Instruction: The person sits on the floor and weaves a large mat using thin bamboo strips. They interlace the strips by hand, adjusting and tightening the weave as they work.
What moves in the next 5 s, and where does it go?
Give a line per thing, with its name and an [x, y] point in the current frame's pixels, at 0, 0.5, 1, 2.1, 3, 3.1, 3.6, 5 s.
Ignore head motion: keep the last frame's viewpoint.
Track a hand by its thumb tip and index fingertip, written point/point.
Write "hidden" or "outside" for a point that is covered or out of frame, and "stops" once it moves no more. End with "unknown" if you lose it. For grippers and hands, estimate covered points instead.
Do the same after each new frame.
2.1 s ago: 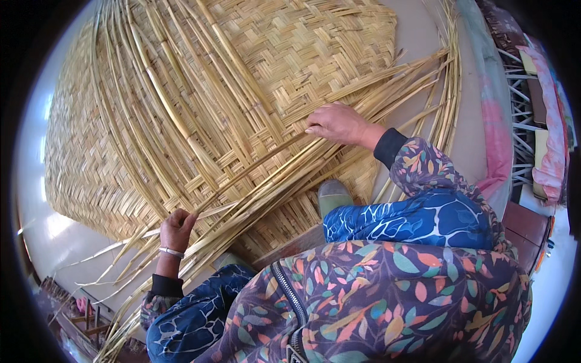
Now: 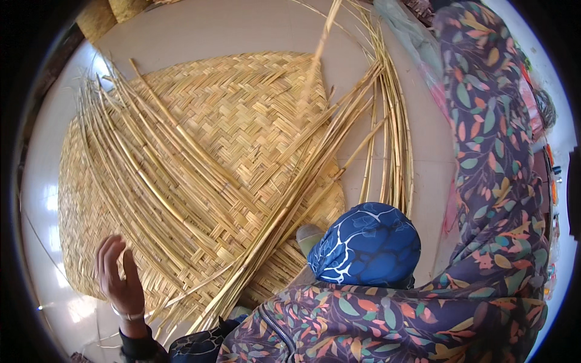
long bamboo strip: hidden [249, 93] [179, 159] [232, 159] [223, 177] [224, 178] [233, 186] [216, 183]
bunch of lengthwise bamboo strips: [150, 177] [150, 177] [150, 177] [150, 177] [133, 191] [128, 192] [132, 181] [147, 171]
left hand: [124, 252]/[120, 242] [165, 184]/[177, 177] [123, 209]/[128, 194] [187, 215]/[186, 215] [190, 211]/[188, 208] [171, 204]/[178, 202] [176, 178]/[187, 183] [188, 173]/[179, 172]

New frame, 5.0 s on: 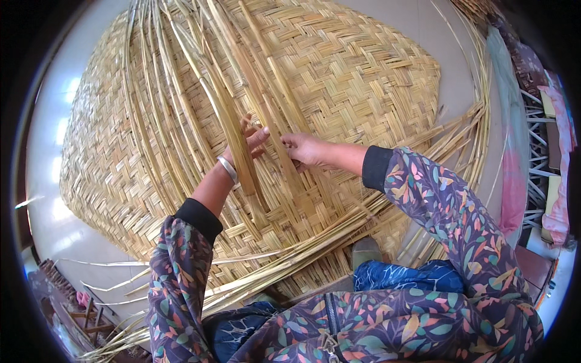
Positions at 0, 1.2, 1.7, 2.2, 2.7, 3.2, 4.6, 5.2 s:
long bamboo strip: [290, 152] [236, 204] [229, 211] [278, 189] [280, 196] [244, 212] [280, 198] [281, 196]
bunch of lengthwise bamboo strips: [222, 104] [216, 148] stops
left hand: [269, 128]/[245, 118] [190, 222]/[195, 223] [195, 226]/[208, 231] [241, 208]/[231, 211] [247, 212]/[236, 216] [217, 222]/[208, 229] [208, 202]/[204, 195] [224, 193]/[215, 189]
right hand: [284, 154]/[275, 148] [313, 174]/[322, 172] [315, 173]/[324, 167] [310, 175]/[316, 169] [311, 182]/[316, 177] [290, 189]/[291, 188] [238, 209]/[240, 202] [239, 208]/[242, 200]

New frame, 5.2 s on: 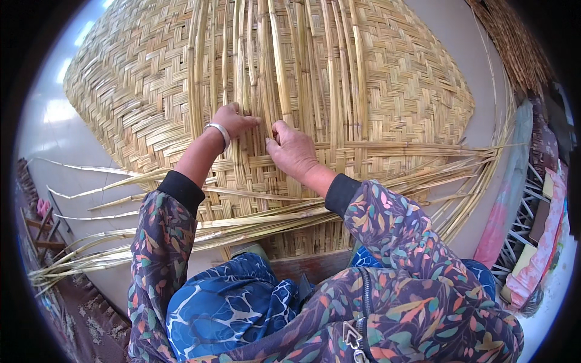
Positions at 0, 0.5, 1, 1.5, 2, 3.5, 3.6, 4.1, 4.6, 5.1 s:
long bamboo strip: [320, 146] [315, 146] [314, 146] [261, 156] [280, 149] stops
left hand: [256, 121]/[245, 115] [255, 124]/[257, 117] [186, 96]/[197, 101] [184, 156]/[184, 151] [161, 156]/[173, 157] [217, 133]/[213, 133] [221, 136]/[215, 133] [215, 139]/[215, 130] [187, 105]/[200, 99] [199, 90]/[204, 85]
right hand: [270, 141]/[276, 135] [266, 145]/[267, 136] [266, 150]/[261, 138] [269, 149]/[268, 145] [232, 160]/[232, 152] [233, 143]/[238, 140] [233, 143]/[239, 140] [233, 150]/[231, 142] stops

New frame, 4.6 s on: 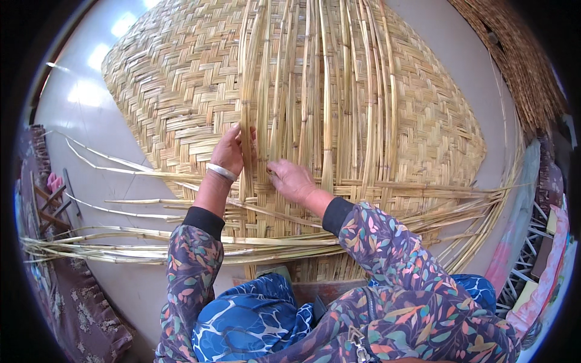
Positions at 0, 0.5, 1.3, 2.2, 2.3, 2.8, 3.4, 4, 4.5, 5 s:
long bamboo strip: [316, 181] [317, 182] [313, 181] [382, 183] [387, 184] [398, 179] [409, 180] [452, 184] [496, 196] [430, 201]
left hand: [235, 125]/[246, 121] [249, 114]/[253, 109] [212, 175]/[212, 184] [265, 185]/[249, 181] [255, 182]/[244, 180] [321, 194]/[309, 185] [316, 204]/[309, 189] [320, 206]/[315, 194] [456, 185]/[467, 178] [425, 173]/[427, 170]
right hand: [273, 178]/[268, 168] [272, 179]/[272, 169] [282, 190]/[274, 184] [422, 193]/[420, 190] [422, 191]/[418, 189] [442, 177]/[441, 180] [461, 180]/[459, 184] [512, 193]/[511, 191] [482, 168]/[483, 169] [441, 182]/[443, 179]

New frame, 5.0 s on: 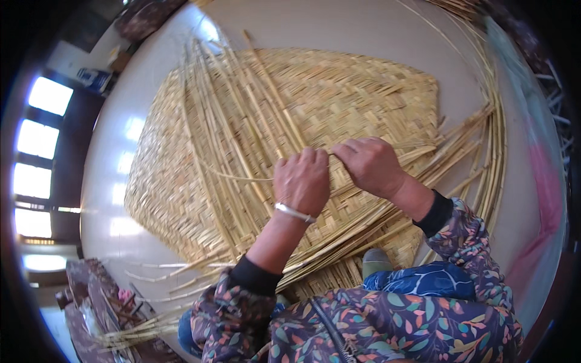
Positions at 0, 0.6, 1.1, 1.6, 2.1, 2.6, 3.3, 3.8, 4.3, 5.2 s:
long bamboo strip: [350, 186] [371, 190] [374, 170] [365, 178] [342, 184] [318, 192] [318, 194] [339, 195] [342, 199] [345, 197]
thin tapered bamboo strip piece: [250, 179] [241, 220] [251, 222] stops
left hand: [320, 167]/[317, 163] [341, 158]/[338, 158] [345, 207]/[338, 209] [325, 199]/[329, 191] [337, 192]/[326, 196] [318, 186]/[312, 191] [327, 197]/[321, 193] [322, 199]/[320, 188] [315, 223]/[311, 199] [318, 225]/[313, 207]
right hand: [343, 159]/[343, 155] [360, 154]/[354, 148] [491, 59]/[489, 58] [429, 127]/[422, 131] [352, 132]/[345, 149] [318, 161]/[322, 161] [323, 178]/[318, 173] [347, 185]/[347, 182] [351, 187]/[349, 187] [353, 188]/[348, 185]

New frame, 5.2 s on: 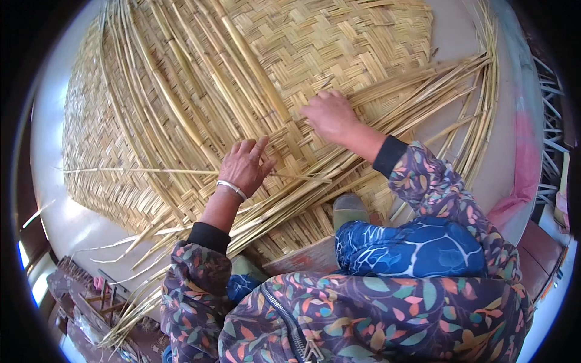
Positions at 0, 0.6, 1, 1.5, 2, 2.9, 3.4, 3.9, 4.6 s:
long bamboo strip: [300, 123] [279, 130] stops
thin tapered bamboo strip piece: [191, 172] [197, 175] [194, 196] [219, 189] [233, 186] [217, 204] [221, 208] [236, 191] [169, 209]
left hand: [272, 162]/[263, 141] [190, 186]/[176, 182] [151, 232]/[145, 234] [176, 228]/[171, 233] [191, 220]/[190, 225] [216, 197]/[208, 203] [230, 201]/[221, 205] [219, 196]/[215, 202] [195, 192]/[212, 179]
right hand: [312, 117]/[305, 113] [301, 141]/[299, 137] [354, 111]/[357, 108] [378, 103]/[381, 102] [362, 113]/[364, 100] [243, 194]/[260, 186] [238, 198]/[253, 189] [256, 180]/[271, 173] [207, 196]/[218, 201]

